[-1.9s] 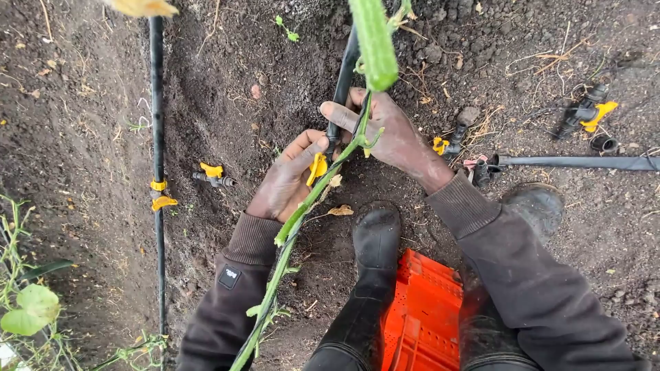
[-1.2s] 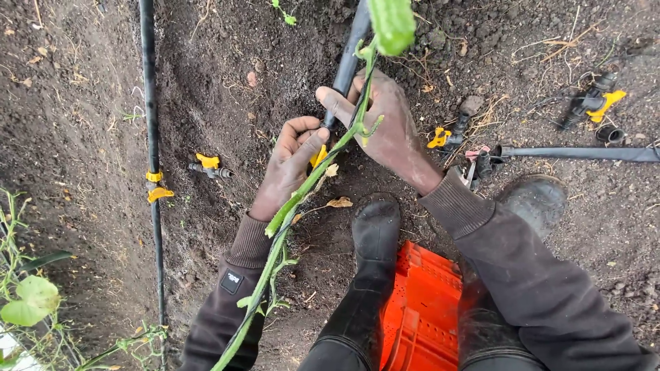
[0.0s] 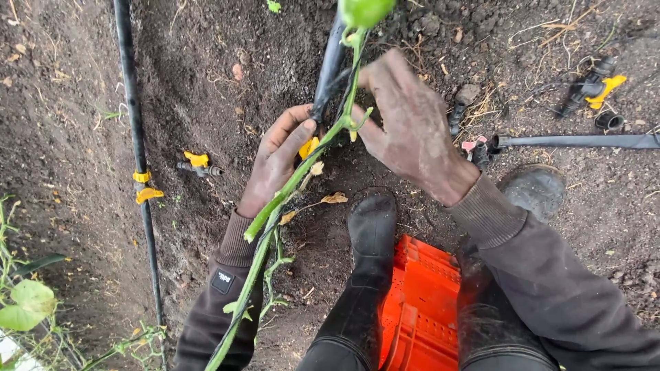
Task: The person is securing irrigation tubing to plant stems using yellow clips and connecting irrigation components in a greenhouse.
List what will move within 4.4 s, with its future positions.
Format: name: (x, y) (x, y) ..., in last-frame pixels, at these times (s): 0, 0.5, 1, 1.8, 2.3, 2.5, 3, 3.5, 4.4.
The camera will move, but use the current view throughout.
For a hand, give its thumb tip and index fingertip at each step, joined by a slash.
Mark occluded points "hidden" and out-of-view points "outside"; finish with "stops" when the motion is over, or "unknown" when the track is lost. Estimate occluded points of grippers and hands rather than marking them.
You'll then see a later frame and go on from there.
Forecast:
black valve with yellow handle: (308, 147) (311, 144) (319, 142) (302, 149) (318, 158) (321, 159) (323, 148) (324, 152) (311, 155)
dark grey irrigation hose: (331, 57) (334, 57) (327, 58) (329, 55) (323, 77) (331, 78) (313, 119) (344, 10) (330, 92)
thin black tie strip: (335, 85) (333, 54) (325, 55) (328, 49) (306, 49) (318, 32) (318, 35) (319, 43) (328, 56)
left hand: (310, 127)/(322, 114) (304, 125)/(310, 106) (310, 133)/(298, 108) (300, 132)/(311, 124) (312, 133)/(318, 125) (313, 133)/(324, 134) (316, 138)/(304, 123) (310, 132)/(306, 127) (318, 123)/(334, 107)
right hand: (354, 101)/(361, 92) (316, 82)/(318, 99) (309, 76)/(323, 108) (312, 71)/(319, 94) (318, 38)/(311, 56) (315, 9)/(319, 54) outside/(319, 59) (310, 4)/(327, 65) (349, 38)/(310, 71)

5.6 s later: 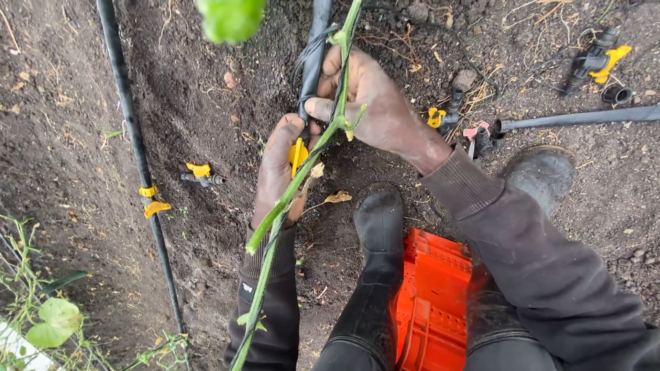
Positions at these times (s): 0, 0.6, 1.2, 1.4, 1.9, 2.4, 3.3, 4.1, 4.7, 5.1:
black valve with yellow handle: (298, 154) (301, 150) (296, 151) (296, 152) (304, 152) (312, 177) (304, 169) (305, 165) (300, 162) (289, 157)
dark grey irrigation hose: (315, 54) (316, 56) (314, 57) (314, 57) (313, 50) (286, 74) (301, 48) (300, 45) (299, 45) (304, 39)
thin black tie strip: (309, 54) (307, 51) (307, 51) (308, 49) (299, 53) (287, 69) (295, 57) (291, 61) (292, 58) (290, 51)
left hand: (296, 121)/(305, 132) (301, 121)/(310, 134) (295, 110)/(314, 107) (292, 115)/(305, 112) (305, 131)/(321, 130) (304, 154)/(300, 116) (297, 146)/(287, 119) (293, 147)/(278, 132) (282, 140)/(283, 130) (273, 127)/(285, 128)
right hand: (307, 107)/(319, 82) (317, 115)/(331, 87) (306, 103)/(311, 80) (307, 103)/(311, 78) (299, 62)/(297, 92) (276, 43)/(278, 84) (289, 57)/(302, 102) (285, 57)/(294, 107) (287, 64)/(295, 105) (288, 49)/(287, 86)

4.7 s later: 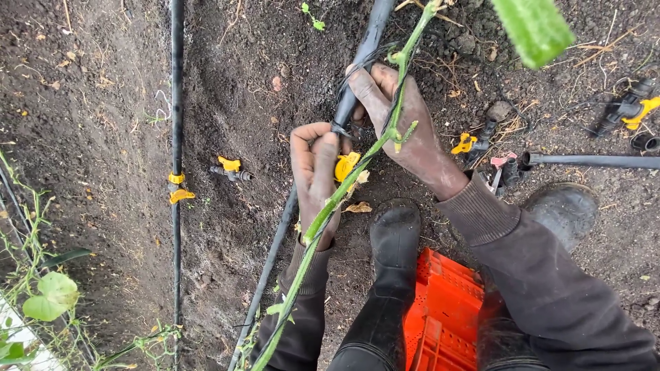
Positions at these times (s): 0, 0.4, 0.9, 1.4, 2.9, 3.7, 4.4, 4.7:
black valve with yellow handle: (345, 165) (330, 159) (333, 160) (331, 157) (335, 159) (334, 151) (346, 138) (346, 138)
dark grey irrigation hose: (365, 57) (368, 52) (375, 52) (372, 58) (363, 63) (362, 67) (376, 71) (376, 71)
thin black tie strip: (356, 68) (352, 61) (355, 61) (359, 57) (353, 69) (381, 130) (446, 206) (463, 285)
left hand: (332, 142)/(333, 133) (320, 130)/(330, 132) (335, 127)/(355, 120) (331, 124)/(352, 122) (336, 129)/(347, 127) (334, 127)/(340, 125) (331, 149)/(316, 129) (447, 254)/(460, 244)
right hand: (351, 72)/(350, 111) (353, 59)/(341, 93) (357, 59)/(347, 104) (350, 63)/(346, 110) (363, 133)/(348, 112) (418, 186)/(421, 195) (513, 277)/(533, 298) (478, 337)/(521, 334)

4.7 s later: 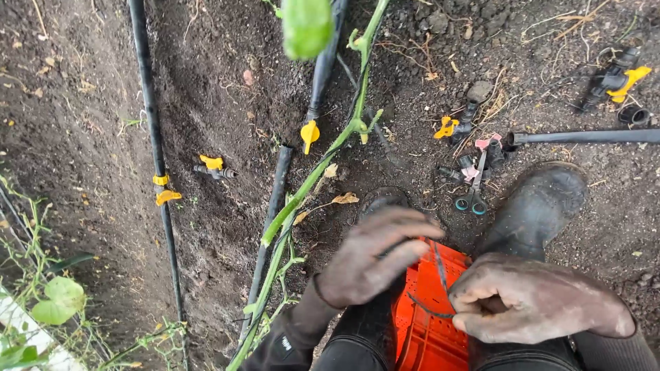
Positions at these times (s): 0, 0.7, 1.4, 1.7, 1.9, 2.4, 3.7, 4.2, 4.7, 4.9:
thin black tie strip: (441, 273) (423, 259) (436, 261) (418, 223) (422, 216) (396, 226) (418, 200) (400, 190) (405, 228) (404, 227)
left hand: (418, 244)/(434, 233) (388, 184)/(404, 174) (396, 206)/(412, 200) (406, 211)/(426, 215) (398, 197)/(419, 204) (389, 181)/(408, 174) (408, 200)/(410, 188) (402, 188)/(405, 179) (400, 193)/(406, 193) (401, 191)/(404, 192)
right hand: (457, 324)/(499, 319) (393, 205)/(411, 220) (414, 199)/(387, 196) (426, 208)/(405, 198) (432, 188)/(423, 177) (430, 202)/(424, 198) (424, 196)/(407, 197) (422, 195)/(417, 183) (417, 197)/(416, 195) (411, 202)/(409, 189)

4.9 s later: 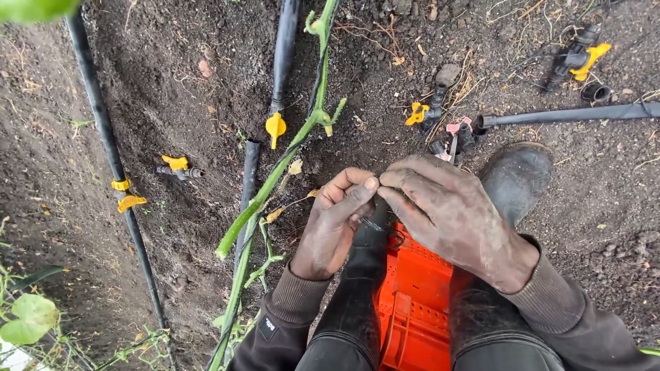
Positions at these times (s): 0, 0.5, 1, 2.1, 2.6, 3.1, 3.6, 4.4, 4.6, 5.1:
thin black tie strip: (375, 222) (378, 186) (373, 188) (377, 192) (375, 189) (370, 201) (373, 178) (375, 199) (370, 165) (371, 182)
left hand: (371, 183)/(375, 184) (361, 186)/(378, 182) (362, 191)/(376, 188) (367, 192)/(374, 187) (367, 187)/(373, 182) (351, 176)/(355, 175) (360, 176)/(361, 168) (359, 175)/(374, 159) (359, 175)/(375, 159) (378, 194)/(384, 184)
right hand: (381, 195)/(378, 182) (387, 186)/(391, 188) (388, 187)/(388, 190) (382, 197)/(387, 195) (381, 193)/(388, 189) (402, 224)/(404, 215) (392, 188)/(377, 178) (392, 182)/(388, 174) (402, 189)/(386, 183) (396, 186)/(368, 174)

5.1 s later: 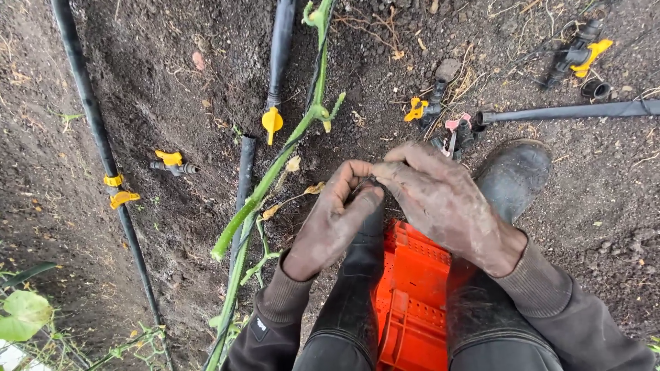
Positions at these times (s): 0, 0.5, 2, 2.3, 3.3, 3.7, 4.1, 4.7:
left hand: (379, 193)/(384, 182) (374, 181)/(371, 167) (368, 186)/(369, 183) (369, 184)/(371, 182) (377, 190)/(377, 182) (369, 192)/(379, 189) stops
right hand: (396, 184)/(368, 172) (386, 176)/(378, 178) (388, 182)/(387, 180) (385, 188)/(376, 174) (388, 187)/(384, 186) (394, 189)/(388, 188) (393, 191)/(389, 192) (394, 188)/(395, 206)

